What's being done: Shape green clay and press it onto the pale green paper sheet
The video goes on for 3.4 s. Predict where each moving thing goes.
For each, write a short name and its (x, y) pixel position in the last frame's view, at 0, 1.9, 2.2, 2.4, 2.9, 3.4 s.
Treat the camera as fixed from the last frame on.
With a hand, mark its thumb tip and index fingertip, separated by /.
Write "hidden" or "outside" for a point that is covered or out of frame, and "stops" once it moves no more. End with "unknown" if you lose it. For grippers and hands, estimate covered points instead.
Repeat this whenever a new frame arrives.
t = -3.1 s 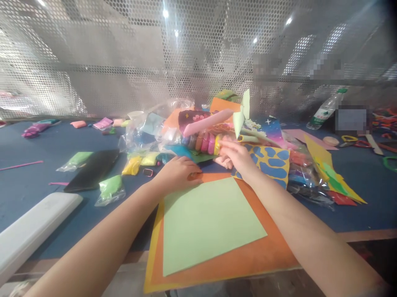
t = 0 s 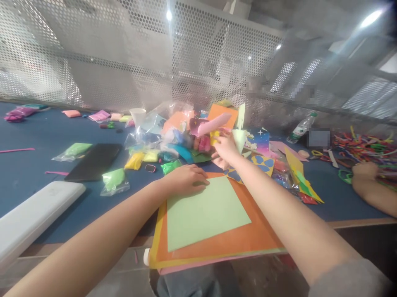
left hand: (203, 186)/(209, 185) (189, 171)/(195, 173) (187, 171)/(194, 173) (189, 173)/(195, 172) (188, 173)/(195, 173) (196, 169)/(200, 164)

